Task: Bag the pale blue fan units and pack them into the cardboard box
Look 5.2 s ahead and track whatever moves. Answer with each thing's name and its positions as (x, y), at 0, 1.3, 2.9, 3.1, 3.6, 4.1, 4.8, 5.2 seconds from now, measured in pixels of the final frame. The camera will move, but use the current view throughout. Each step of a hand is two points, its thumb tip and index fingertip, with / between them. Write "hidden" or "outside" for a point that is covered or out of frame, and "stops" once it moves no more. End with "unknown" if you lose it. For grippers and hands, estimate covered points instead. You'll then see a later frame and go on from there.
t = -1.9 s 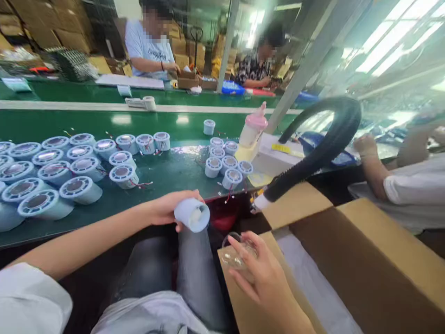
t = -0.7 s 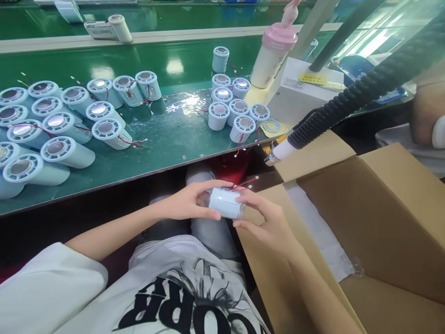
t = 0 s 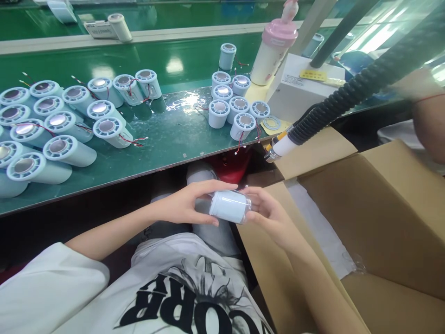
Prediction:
pale blue fan unit: (228, 206) (228, 203) (228, 55) (203, 6) (205, 44) stops
pale blue fan unit: (221, 81) (221, 81) (221, 81) (221, 81) (214, 80) (198, 119) (218, 194) (225, 201)
clear plastic sleeve: (231, 207) (230, 204) (230, 58) (205, 9) (205, 46) stops
clear plastic sleeve: hidden hidden hidden hidden (289, 193) (271, 209) (236, 199) (228, 203)
left hand: (218, 226)/(237, 187) (218, 223)/(233, 182) (215, 72)/(207, 58) (207, 31)/(197, 26) (205, 89)/(218, 75) (202, 118)/(208, 138) (227, 204)/(228, 185) (223, 216)/(235, 189)
right hand: (242, 212)/(240, 195) (234, 225)/(236, 191) (310, 170)/(295, 175) unknown

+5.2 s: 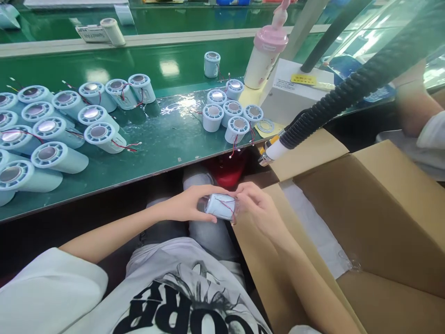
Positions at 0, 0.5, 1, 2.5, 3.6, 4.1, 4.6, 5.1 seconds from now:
pale blue fan unit: (220, 206) (219, 202) (220, 210) (221, 214) hidden (190, 26) (194, 47) (194, 47)
pale blue fan unit: (213, 117) (213, 117) (213, 117) (213, 117) (213, 117) (213, 117) (208, 113) (202, 191)
clear plastic sleeve: (224, 207) (222, 204) (223, 211) (225, 215) hidden (190, 30) (194, 50) (194, 50)
clear plastic sleeve: hidden hidden hidden hidden hidden hidden (312, 198) (241, 204)
left hand: (218, 221)/(231, 193) (215, 216)/(227, 187) (211, 231)/(231, 191) (210, 235)/(232, 199) unknown
right hand: (238, 192)/(236, 204) (229, 223)/(229, 201) (231, 228)/(233, 200) (238, 197)/(222, 223) (274, 190)/(264, 182) unknown

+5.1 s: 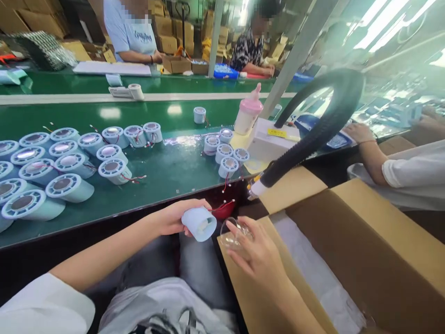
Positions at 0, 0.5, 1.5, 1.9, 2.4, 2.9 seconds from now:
pale blue fan unit: (199, 224) (210, 232) (217, 243) (216, 245) (217, 249) (218, 250)
clear plastic sleeve: (235, 238) (219, 235) (218, 243) (217, 245) (218, 249) (220, 251)
left hand: (207, 201)/(210, 213) (214, 254)/(221, 222) (210, 267)/(227, 224) (207, 269)/(226, 226) (205, 273)/(227, 231) (207, 274)/(227, 233)
right hand: (232, 247)/(226, 224) (227, 234)/(226, 244) (229, 255)/(229, 235) (231, 244)/(229, 234) (234, 234)/(228, 243) (231, 229)/(216, 258)

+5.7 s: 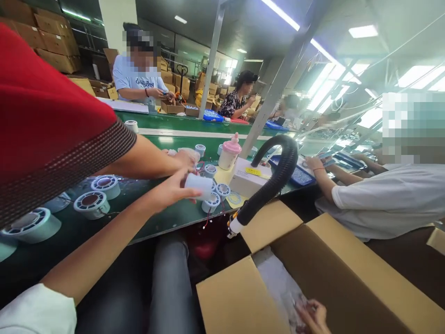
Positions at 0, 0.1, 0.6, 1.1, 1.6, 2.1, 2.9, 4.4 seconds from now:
pale blue fan unit: (199, 187) (198, 223) (180, 307) (199, 296) (204, 293) (204, 295) (222, 237) (203, 296)
clear plastic sleeve: hidden (294, 300) (212, 295) (205, 298) (206, 294) (207, 297) (225, 240) (206, 297)
left hand: (203, 192)/(199, 177) (199, 211)/(206, 216) (202, 302)/(201, 305) (198, 330)/(212, 279) (199, 320)/(213, 268) (194, 328)/(212, 265) (226, 232)/(223, 226) (191, 327)/(214, 270)

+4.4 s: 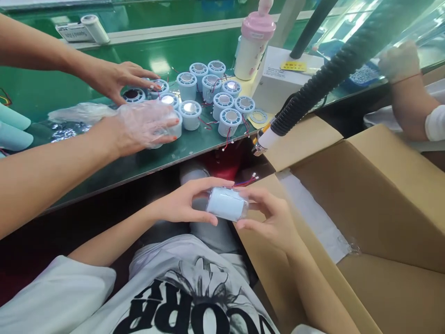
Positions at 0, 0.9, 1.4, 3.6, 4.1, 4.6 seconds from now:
pale blue fan unit: (225, 204) (224, 214) (224, 216) hidden hidden hidden
pale blue fan unit: (216, 71) (216, 71) (216, 71) (216, 71) (206, 29) (208, 170)
clear plastic sleeve: (229, 205) (228, 214) (228, 217) hidden hidden hidden
left hand: (218, 225)/(234, 184) (211, 234)/(233, 193) (212, 236)/(234, 198) (209, 63)/(218, 54) (222, 13)/(217, 8) (213, 139)/(219, 162)
right hand: (234, 225)/(239, 195) (241, 201)/(234, 207) (240, 193)/(221, 213) unknown

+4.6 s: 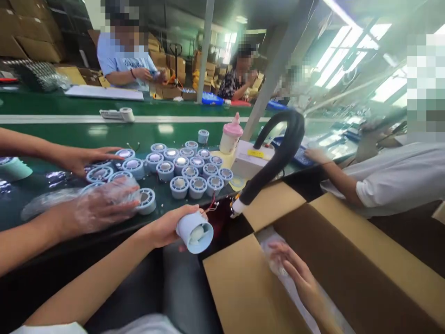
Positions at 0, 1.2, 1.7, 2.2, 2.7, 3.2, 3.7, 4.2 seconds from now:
pale blue fan unit: (195, 231) (197, 264) (204, 263) (203, 273) (203, 276) (204, 277) (204, 273) (205, 279)
clear plastic sleeve: (280, 261) (210, 269) (207, 265) (205, 274) (206, 277) (207, 278) (207, 274) (207, 280)
left hand: (201, 204)/(204, 223) (202, 284)/(209, 250) (202, 282)/(211, 247) (194, 305)/(213, 251) (191, 307)/(212, 253) (190, 308)/(211, 256) (193, 298)/(210, 251) (190, 303)/(212, 252)
right hand: (277, 257)/(267, 248) (215, 269)/(212, 278) (213, 287)/(211, 268) (211, 301)/(214, 264) (214, 284)/(215, 262) (220, 256)/(210, 276) (220, 265)/(213, 267) (211, 302)/(209, 261)

